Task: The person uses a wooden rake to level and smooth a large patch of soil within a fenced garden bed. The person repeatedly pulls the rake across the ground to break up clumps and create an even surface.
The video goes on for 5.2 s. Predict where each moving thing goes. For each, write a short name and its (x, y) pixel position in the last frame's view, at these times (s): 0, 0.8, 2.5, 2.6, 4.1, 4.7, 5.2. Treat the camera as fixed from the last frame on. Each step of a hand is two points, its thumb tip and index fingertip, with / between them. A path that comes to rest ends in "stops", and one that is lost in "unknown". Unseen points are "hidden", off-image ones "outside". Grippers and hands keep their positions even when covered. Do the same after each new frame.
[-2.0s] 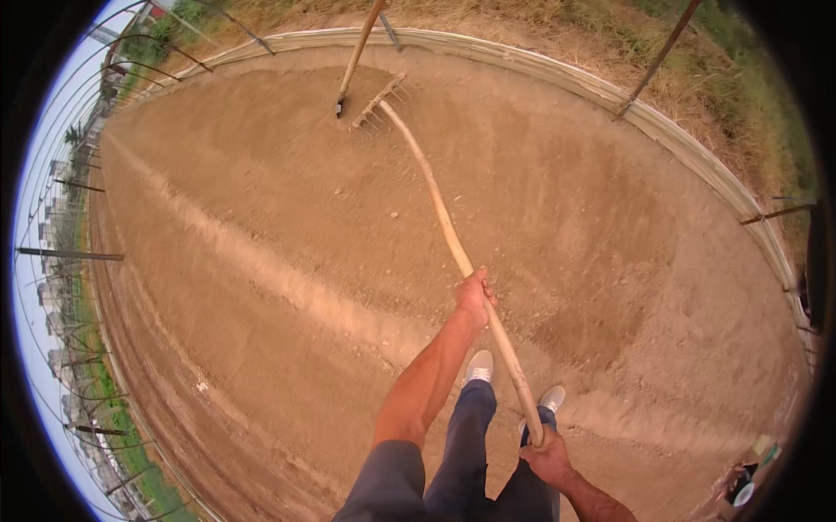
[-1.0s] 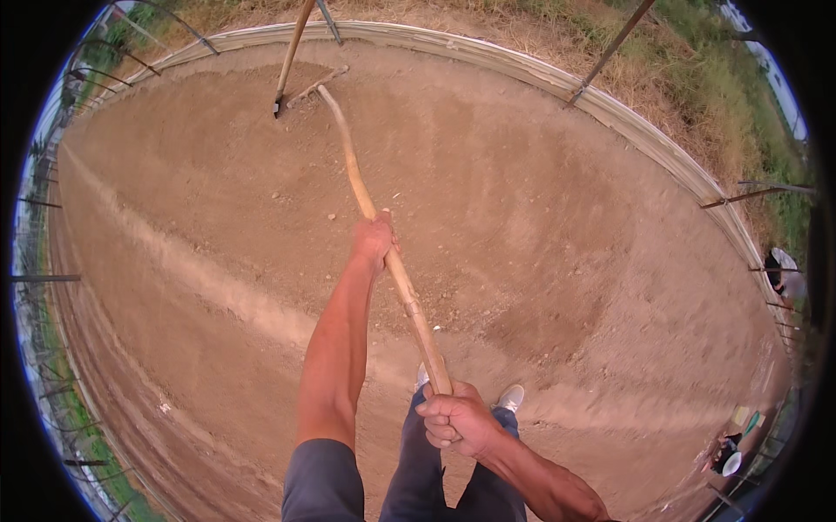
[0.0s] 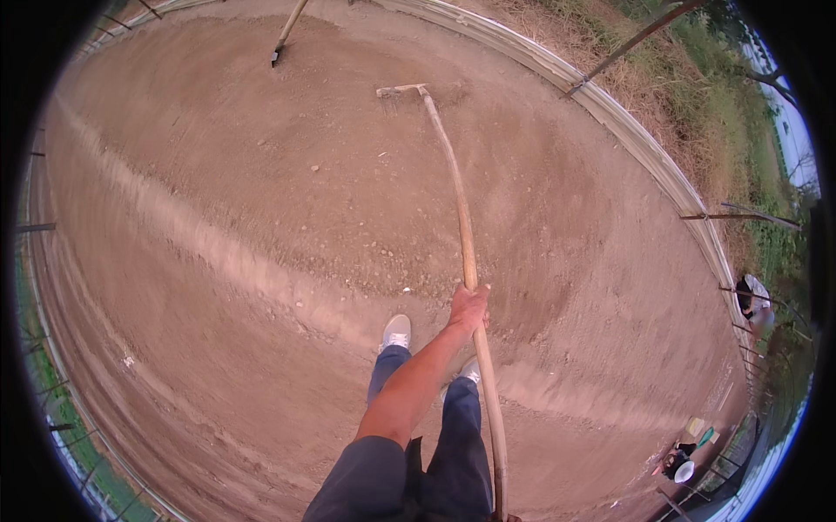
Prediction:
long wooden-handled rake: (466, 245) (472, 324) (456, 341) (455, 341) (467, 338) (482, 348) (543, 387)
left hand: (488, 286)/(478, 293) (514, 438)/(511, 442) (539, 425)/(536, 430) (537, 422)/(534, 428) (525, 383)/(529, 395) (493, 357)/(486, 363) (565, 397)/(565, 402)
right hand: (478, 517)/(476, 511) outside outside outside (598, 471)/(598, 467) (603, 481)/(606, 476) (636, 479)/(638, 476)

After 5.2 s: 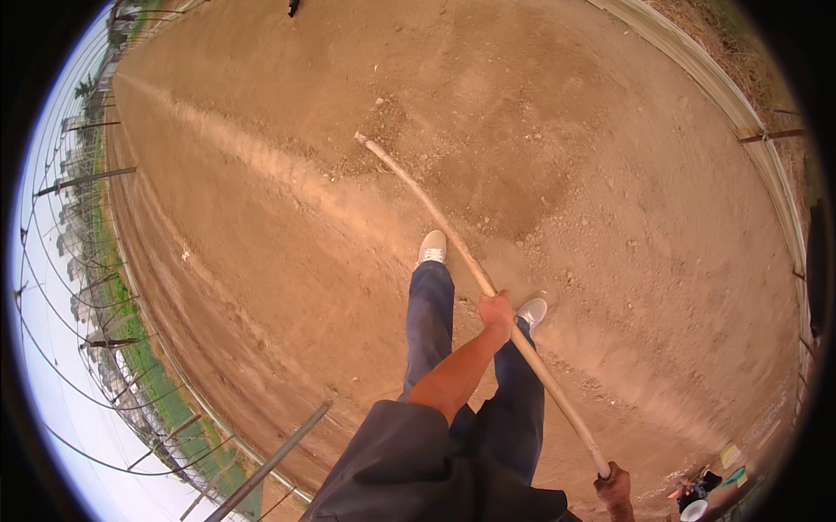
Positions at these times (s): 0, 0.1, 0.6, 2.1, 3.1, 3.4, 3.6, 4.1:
long wooden-handled rake: (473, 265) (492, 279) (520, 281) (547, 235) (434, 53) (467, 42) (523, 73) (604, 178)
left hand: (509, 292)/(507, 298) (529, 311)/(526, 317) (586, 390)/(582, 396) (580, 309)/(573, 318) (453, 59)/(458, 75) (496, 47)/(498, 65) (545, 85)/(544, 102) (611, 207)/(600, 216)
right hand: (598, 479)/(604, 477) (608, 489)/(612, 487) outside (547, 484)/(551, 479) (455, 136)/(470, 136) (523, 150)/(531, 149) (594, 265)/(597, 259) (586, 462)/(587, 451)

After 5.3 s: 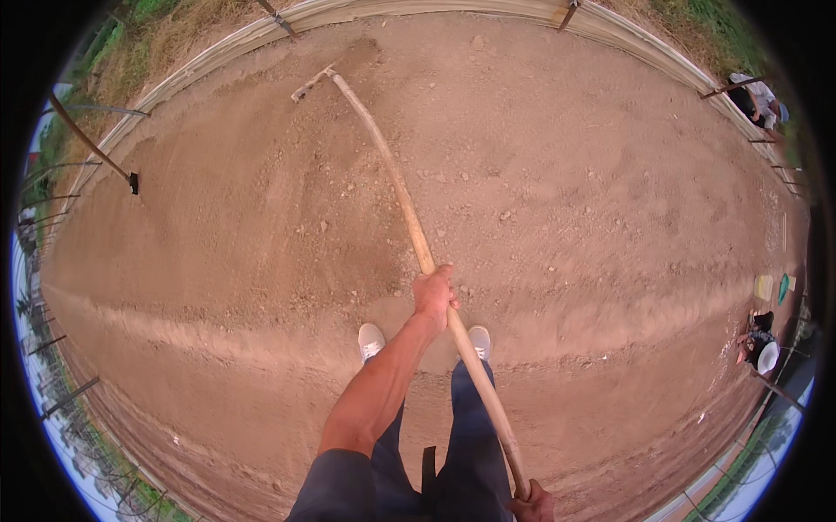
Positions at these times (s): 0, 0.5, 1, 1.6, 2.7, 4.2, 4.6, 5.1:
long wooden-handled rake: (419, 241) (413, 258) (393, 323) (317, 277) (421, 347) (525, 344) (536, 367) (577, 329)
left hand: (446, 262)/(445, 273) (440, 281)/(434, 294) (447, 387)/(441, 393) (350, 283)/(339, 294) (487, 373)/(487, 379) (560, 353)/(552, 360) (612, 398)/(612, 402) (628, 393)/(625, 399)
right hand: (509, 496)/(518, 492) outside outside (471, 495)/(475, 486) (638, 476)/(640, 471) (689, 445)/(691, 437) (684, 482)/(684, 481) (623, 512)/(621, 512)

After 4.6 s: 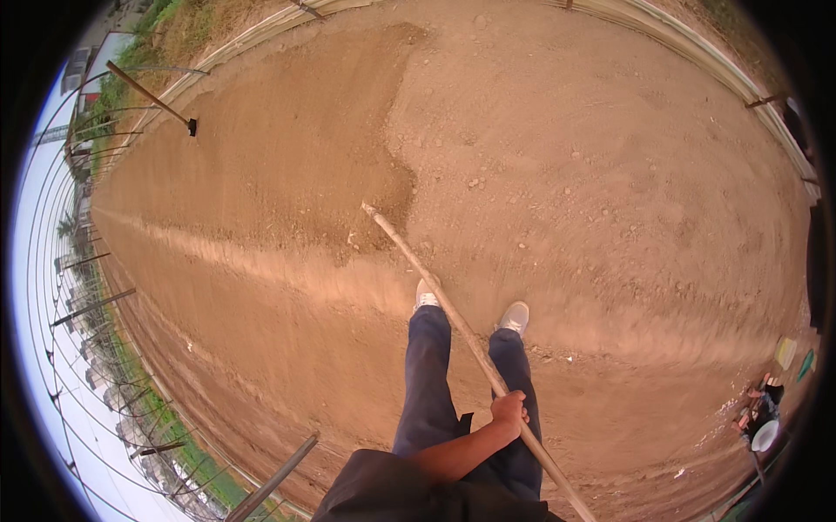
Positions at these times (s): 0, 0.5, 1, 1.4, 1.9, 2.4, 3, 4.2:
long wooden-handled rake: (468, 334) (509, 305) (488, 233) (519, 319) (523, 266) (527, 329) (558, 303) (614, 329)
left hand: (524, 393)/(522, 396) (534, 391)/(528, 396) (504, 271)/(498, 277) (518, 428)/(507, 430) (529, 304)/(522, 309) (526, 419)/(517, 420) (562, 348)/(559, 348) (637, 379)/(636, 378)
right hand: outside outside (452, 504)/(454, 501) outside (425, 506)/(424, 503) outside (424, 512)/(425, 511) outside

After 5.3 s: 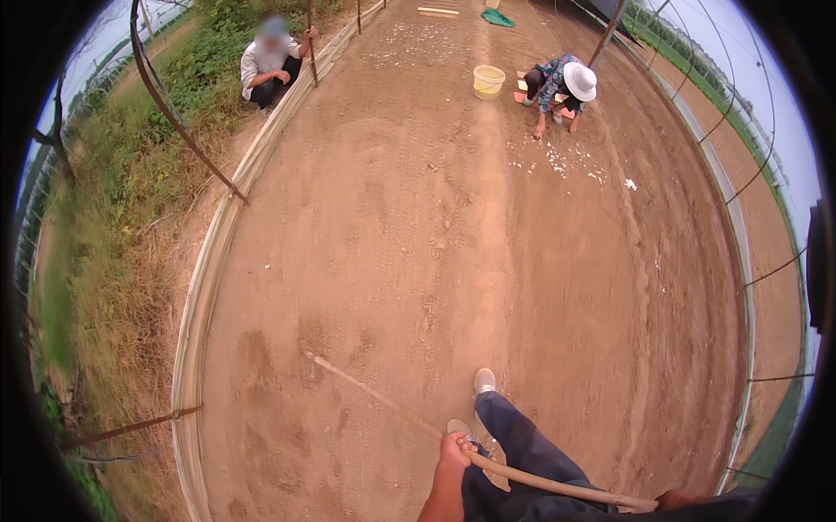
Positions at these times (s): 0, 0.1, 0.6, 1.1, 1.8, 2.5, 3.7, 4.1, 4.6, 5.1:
long wooden-handled rake: (441, 436) (444, 432) (454, 411) (442, 405) (444, 391) (395, 340) (362, 394) (460, 403) (418, 399) (488, 405)
left hand: (464, 432)/(456, 438) (465, 428)/(458, 435) (468, 407)/(464, 413) (462, 402)/(460, 410) (480, 388)/(479, 394) (413, 347)/(415, 351) (382, 391)/(382, 401) (510, 398)/(507, 410) (433, 392)/(430, 403) (529, 399)/(528, 407)
right hand: (650, 517)/(652, 511) (654, 509)/(655, 504) (671, 470)/(671, 464) (648, 459)/(648, 453) (669, 437)/(666, 432) (612, 432)/(610, 436) (537, 419)/(535, 413) (635, 407)/(636, 402) (590, 430)/(592, 426) (685, 417)/(684, 410)

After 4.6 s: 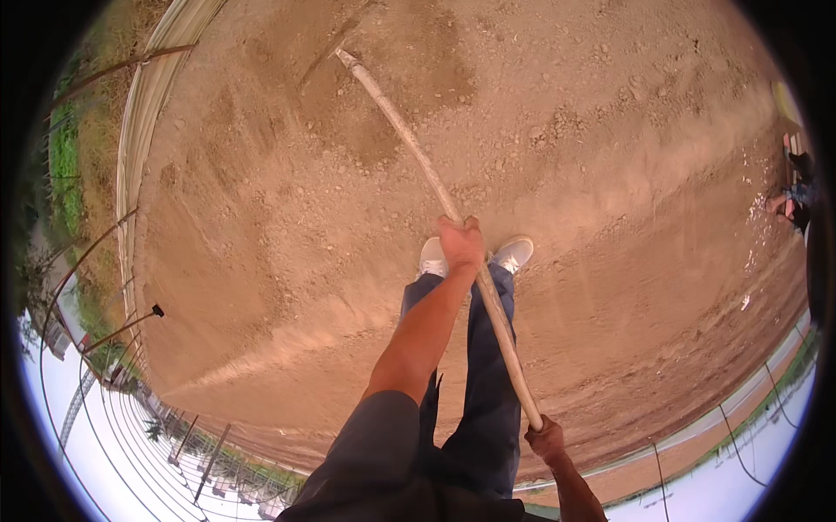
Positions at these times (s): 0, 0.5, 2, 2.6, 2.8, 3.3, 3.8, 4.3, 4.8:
long wooden-handled rake: (448, 205) (496, 282) (326, 194) (440, 291) (433, 319) (343, 279) (275, 236) (384, 274) (371, 320)
left hand: (473, 220)/(455, 224) (539, 354)/(526, 355) (358, 197)/(328, 199) (485, 317)/(470, 321) (472, 332)/(461, 339) (371, 278)/(369, 284) (305, 236)/(289, 239) (402, 295)/(398, 297) (396, 337)/(395, 342)
right hand: (526, 438)/(530, 434) (556, 517)/(561, 511) (456, 365)/(465, 350) (594, 469)/(599, 452) (590, 477)/(595, 460) (510, 424)/(514, 410) (400, 380)/(407, 370) (542, 463)/(546, 454) (542, 473)/(541, 462)

